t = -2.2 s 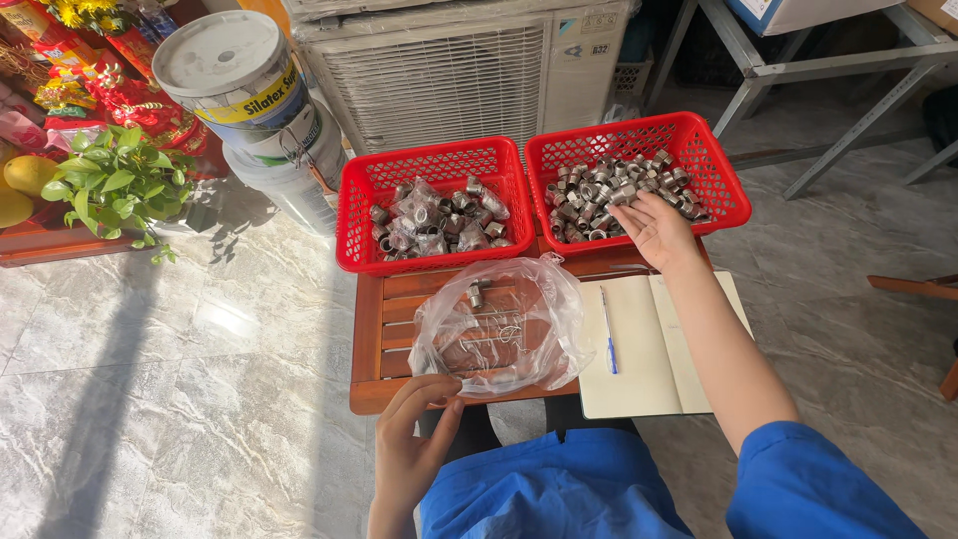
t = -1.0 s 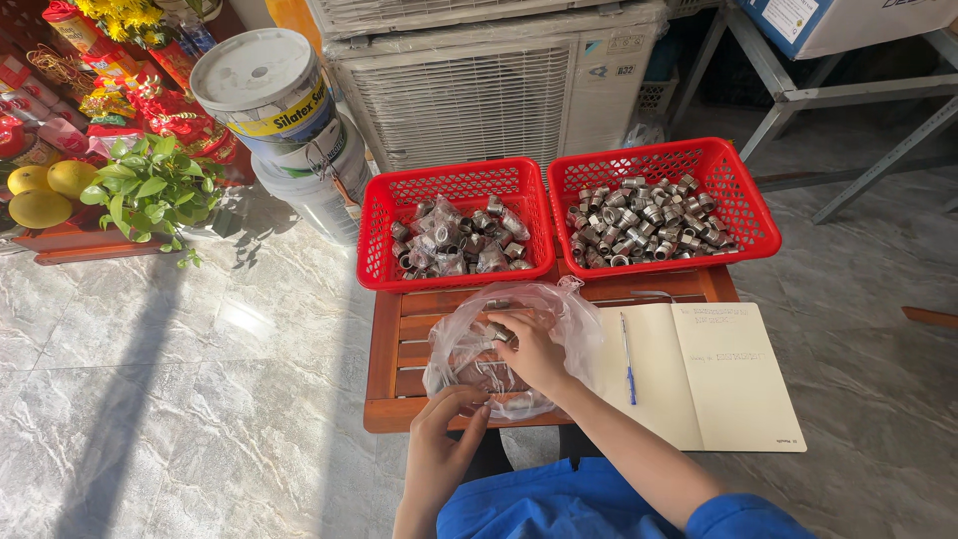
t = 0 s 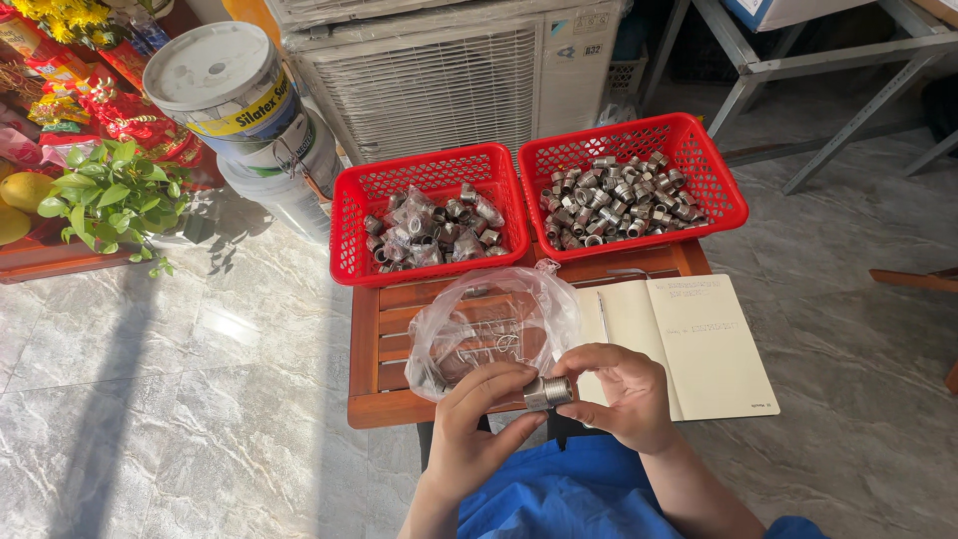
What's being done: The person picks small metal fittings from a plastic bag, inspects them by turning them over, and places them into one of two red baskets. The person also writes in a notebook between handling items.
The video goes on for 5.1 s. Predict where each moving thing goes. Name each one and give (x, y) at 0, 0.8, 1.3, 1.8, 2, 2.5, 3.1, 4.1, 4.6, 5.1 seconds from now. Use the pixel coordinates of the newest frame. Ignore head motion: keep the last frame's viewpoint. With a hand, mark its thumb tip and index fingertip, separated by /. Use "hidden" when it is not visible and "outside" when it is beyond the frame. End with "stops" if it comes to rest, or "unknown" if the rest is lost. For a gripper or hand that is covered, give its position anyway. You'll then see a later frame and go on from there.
metal pipe fitting: (548, 394) (535, 405) (525, 414) (580, 293) (620, 237) hidden hidden hidden hidden hidden
metal pipe fitting: (476, 292) (476, 292) (476, 292) (476, 292) (476, 292) (476, 292) (472, 292) (549, 393) (543, 426) (535, 424)
left hand: (543, 416)/(531, 377) (533, 413)/(519, 385) (532, 423)/(518, 387) (508, 402)/(507, 382) (485, 408)/(486, 391) (439, 389)/(440, 378) (432, 406)/(434, 395) (538, 408)/(530, 379) (543, 416)/(540, 396) (540, 432)/(529, 401)
right hand: (561, 413)/(569, 366) (549, 417)/(559, 379) (539, 414)/(543, 374) (595, 302)/(585, 287) (631, 238)/(628, 238) (513, 300)/(500, 294) (477, 296)/(474, 285) (553, 407)/(557, 367) (536, 431)/(543, 401) (541, 423)/(542, 384)

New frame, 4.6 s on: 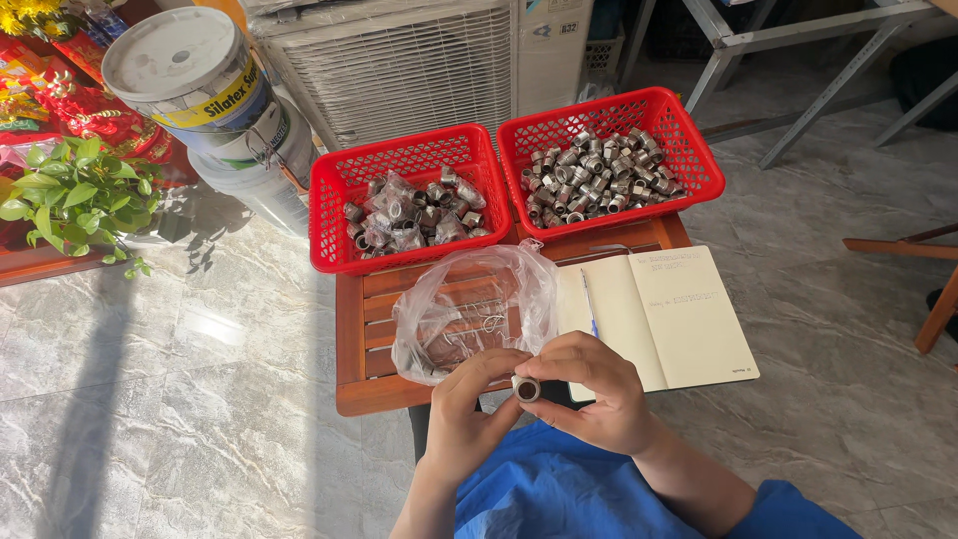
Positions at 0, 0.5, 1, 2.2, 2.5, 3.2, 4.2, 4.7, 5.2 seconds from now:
metal pipe fitting: (527, 386) (519, 387) (571, 229) hidden hidden hidden hidden hidden hidden
metal pipe fitting: hidden hidden hidden (459, 353) (504, 379) (533, 386) hidden hidden hidden
left hand: (529, 385)/(526, 367) (527, 401)/(515, 371) (489, 380)/(482, 360) (443, 361)/(436, 341) (500, 395)/(489, 370) (525, 399)/(515, 372) (446, 376)/(448, 365) (492, 379)/(489, 365) (496, 363)/(486, 338)
right hand: (524, 400)/(528, 369) (529, 393)/(528, 355) (584, 247)/(586, 223) (466, 369)/(454, 343) (513, 400)/(515, 367) (552, 402)/(550, 370) (509, 365)/(493, 359) (503, 374)/(495, 355) (504, 364)/(499, 334)

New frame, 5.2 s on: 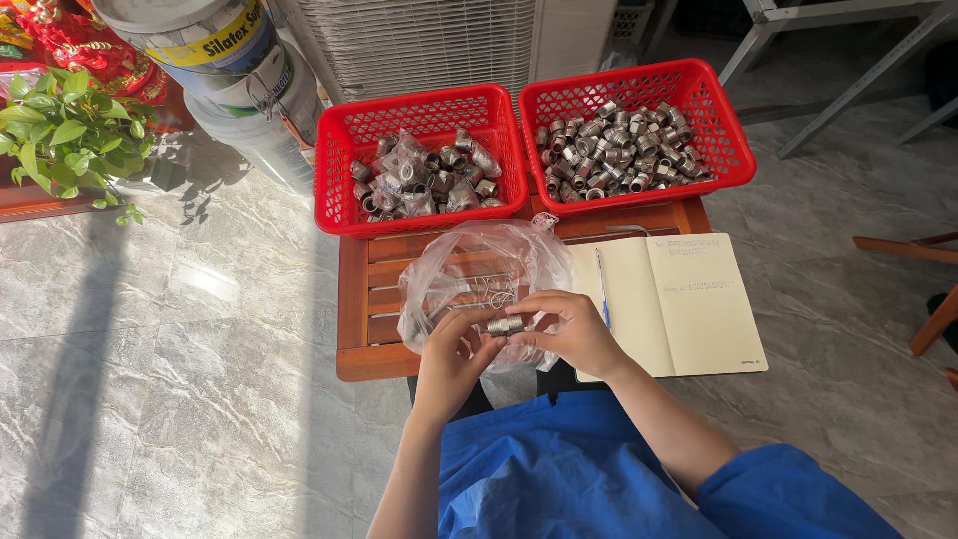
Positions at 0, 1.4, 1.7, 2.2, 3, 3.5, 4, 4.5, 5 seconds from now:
metal pipe fitting: (506, 325) (580, 235) hidden hidden hidden hidden hidden hidden hidden
metal pipe fitting: hidden hidden hidden hidden (512, 329) (549, 362) (535, 358) (584, 216) hidden
left hand: (504, 340)/(495, 314) (506, 354)/(502, 336) (429, 340)/(432, 329) (429, 328)/(403, 313) (496, 342)/(491, 309) (541, 388)/(531, 344) (527, 378)/(515, 341) (478, 340)/(462, 306) (428, 323)/(392, 295)
right hand: (512, 342)/(508, 310) (586, 252)/(592, 232) (539, 210)/(557, 167) (419, 338)/(424, 330) (515, 351)/(510, 311) (551, 384)/(546, 344) (542, 380)/(536, 342) (590, 222)/(590, 212) (482, 274)/(476, 258)

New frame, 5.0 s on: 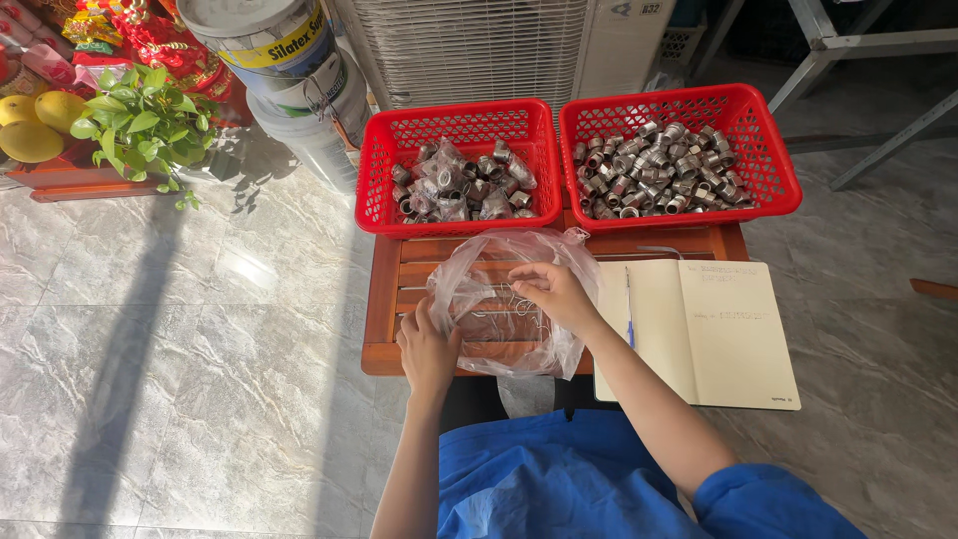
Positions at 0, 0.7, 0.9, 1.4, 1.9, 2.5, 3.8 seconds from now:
clear plastic bag: (510, 302) (527, 306) (520, 304) (452, 299) (432, 308) (494, 315) (498, 322)
metal pipe fitting: hidden (458, 328) (472, 322) (533, 318) (588, 345) (660, 217) hidden
left hand: (457, 329)/(424, 299) (439, 321)/(445, 320) (427, 319)/(433, 318) (499, 332)/(500, 309) (509, 354)/(475, 319) (562, 371)/(530, 327) (558, 350)/(544, 312)
right hand: (514, 286)/(509, 270) (444, 341)/(443, 313) (447, 339)/(461, 312) (512, 336)/(530, 300) (555, 354)/(593, 314) (636, 220)/(666, 193) (537, 362)/(532, 316)

